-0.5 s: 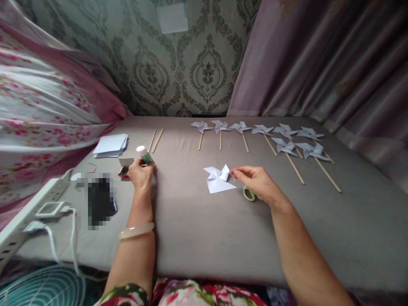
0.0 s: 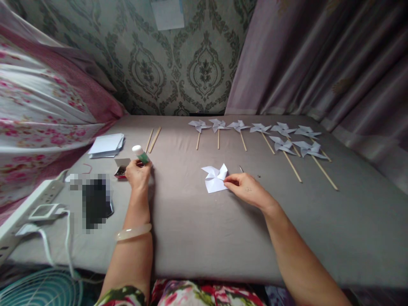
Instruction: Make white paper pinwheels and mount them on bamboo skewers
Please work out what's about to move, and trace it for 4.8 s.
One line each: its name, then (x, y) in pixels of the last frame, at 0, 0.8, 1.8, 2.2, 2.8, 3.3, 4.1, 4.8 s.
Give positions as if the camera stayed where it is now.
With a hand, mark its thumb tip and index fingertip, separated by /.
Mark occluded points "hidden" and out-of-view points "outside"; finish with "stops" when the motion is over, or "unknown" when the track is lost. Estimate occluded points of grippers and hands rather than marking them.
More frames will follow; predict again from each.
left hand: (150, 163)/(146, 162) (173, 171)/(170, 177) (208, 186)/(213, 186) (206, 185)/(213, 186) (212, 189)/(214, 190) (214, 187)/(215, 189) (213, 189)/(217, 188) (215, 186)/(216, 187)
right hand: (225, 184)/(221, 185) (216, 191)/(217, 195) (216, 191)/(217, 194) (216, 190)/(216, 193) (218, 187)/(217, 189) (217, 187)/(216, 189) (223, 184)/(223, 189) (226, 181)/(226, 184)

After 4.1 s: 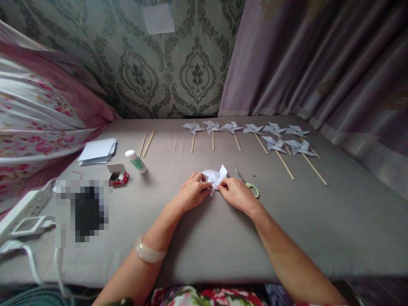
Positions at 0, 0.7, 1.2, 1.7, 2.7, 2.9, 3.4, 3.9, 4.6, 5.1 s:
left hand: (209, 192)/(214, 189) (212, 188)/(213, 189) (210, 189)/(218, 186) (212, 188)/(219, 187) (212, 189)/(218, 187) (212, 188)/(218, 188) (213, 189)/(218, 188) (207, 180)/(210, 180) (210, 183)/(206, 184) (207, 182)/(205, 184)
right hand: (220, 186)/(220, 190) (222, 183)/(222, 186) (221, 183)/(222, 185) (221, 183)/(222, 185) (220, 183)/(216, 183) (220, 183)/(216, 182) (221, 184)/(217, 187) (221, 183)/(217, 187) (222, 182)/(216, 182) (261, 164)/(259, 163)

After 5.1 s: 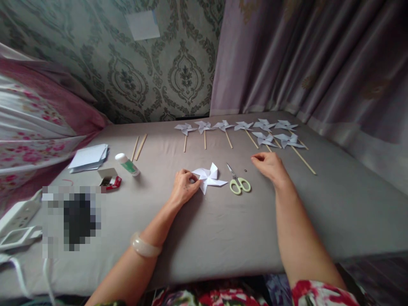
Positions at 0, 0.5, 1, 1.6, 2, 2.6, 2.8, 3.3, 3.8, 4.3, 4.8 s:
white paper pinwheel: (208, 178) (205, 172) (199, 163) (197, 157) (200, 159) (209, 167) (210, 167) (202, 175) (162, 165) (165, 162) (172, 163)
small metal thumbtack: (245, 170) (246, 170) (244, 171) (235, 162) (226, 161) hidden hidden hidden hidden hidden (204, 184)
left hand: (199, 181)/(198, 183) (200, 175)/(196, 178) (192, 167)/(189, 170) (187, 165)/(185, 167) (191, 166)/(189, 169) (200, 172)/(198, 176) (203, 174)/(200, 175) (205, 175)/(204, 175) (161, 164)/(157, 163) (165, 166)/(162, 165) (172, 165)/(170, 165)
right hand: (252, 159)/(250, 159) (246, 170)/(244, 169) (246, 172)/(245, 173) (234, 163)/(237, 163) (230, 161)/(231, 162) (216, 169)/(218, 168) (217, 167)/(217, 167) (209, 173)/(211, 173) (211, 174)/(211, 177) (206, 183)/(205, 180) (211, 182)/(207, 182)

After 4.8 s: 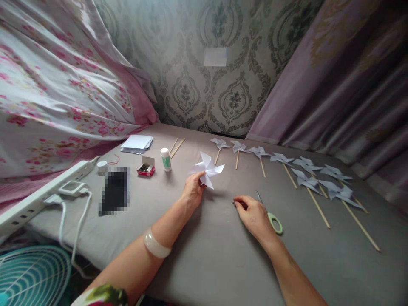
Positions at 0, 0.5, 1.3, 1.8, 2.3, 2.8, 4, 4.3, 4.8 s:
white paper pinwheel: (207, 170) (213, 174) (213, 175) (216, 176) (229, 185) (236, 187) stops
small metal thumbtack: (233, 202) (234, 201) (228, 201) (234, 201) (235, 195) (237, 192) hidden hidden hidden
left hand: (205, 172)/(204, 171) (212, 176)/(210, 174) (213, 176)/(211, 176) (216, 176)/(214, 177) (231, 186)/(229, 187) (238, 191)/(238, 191) stops
right hand: (238, 203)/(233, 201) (239, 204)/(233, 204) (231, 203)/(226, 204) (237, 203)/(232, 205) (237, 196)/(234, 197) (240, 194)/(237, 194) (241, 193)/(239, 193) stops

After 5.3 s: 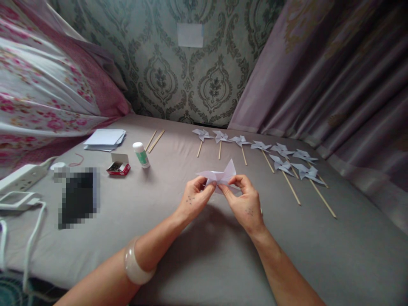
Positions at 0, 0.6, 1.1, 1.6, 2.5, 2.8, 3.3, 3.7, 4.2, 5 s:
right hand: (222, 185)/(228, 184) (220, 185)/(221, 183) (220, 184)/(219, 185) (220, 185)/(219, 185) (222, 182)/(220, 184) (223, 182)/(223, 187) (222, 182)/(221, 186) (222, 183)/(220, 186) (229, 180)/(223, 177) (218, 187)/(219, 187)

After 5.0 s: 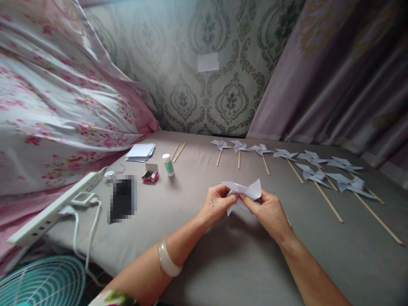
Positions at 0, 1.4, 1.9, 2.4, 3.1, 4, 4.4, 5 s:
white paper pinwheel: (241, 192) (266, 181) (262, 181) (261, 182) (265, 180) (334, 188) (329, 158) (306, 154)
bamboo skewer: (180, 152) (180, 152) (187, 152) (194, 150) (230, 159) (277, 151) (272, 150) (276, 159)
left hand: (244, 196)/(241, 195) (187, 156)/(182, 153) (193, 160)/(188, 156) (190, 160)/(189, 160) (222, 170)/(224, 169) (266, 153)/(268, 146) (268, 144)/(270, 141) (282, 155)/(279, 152)
right hand: (240, 195)/(240, 194) (266, 186)/(268, 181) (262, 186)/(263, 181) (262, 186)/(262, 182) (267, 184)/(265, 180) (324, 162)/(308, 178) (328, 143)/(313, 158) (303, 154)/(302, 155)

